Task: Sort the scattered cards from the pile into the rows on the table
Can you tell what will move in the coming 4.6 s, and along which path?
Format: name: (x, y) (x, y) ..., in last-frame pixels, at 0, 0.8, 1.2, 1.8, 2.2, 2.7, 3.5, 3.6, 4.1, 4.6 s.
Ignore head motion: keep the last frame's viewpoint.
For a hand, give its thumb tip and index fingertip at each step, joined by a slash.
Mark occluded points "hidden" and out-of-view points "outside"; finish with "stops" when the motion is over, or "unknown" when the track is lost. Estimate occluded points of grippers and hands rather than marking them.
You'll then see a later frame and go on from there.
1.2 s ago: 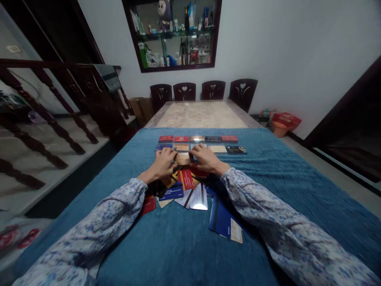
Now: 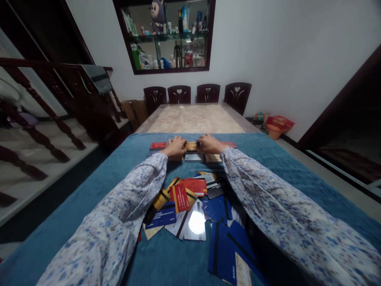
red card with pale text: (180, 197) (180, 197) (180, 197) (180, 197) (180, 197) (180, 197) (188, 191) (188, 189) stops
left hand: (183, 151)/(187, 147) (185, 149)/(188, 147) (185, 150)/(187, 147) (183, 151)/(186, 144) (180, 160)/(185, 154) (176, 181)/(181, 175) (180, 194)/(187, 185) (181, 195)/(187, 185) (179, 192)/(184, 185) (181, 193)/(180, 196)
right hand: (199, 152)/(198, 148) (198, 150)/(198, 146) (199, 150)/(198, 147) (199, 149)/(196, 142) (200, 152)/(195, 150) (194, 170)/(189, 168) (192, 184)/(190, 181) (193, 185)/(191, 182) (193, 196)/(192, 187) (195, 194)/(194, 191)

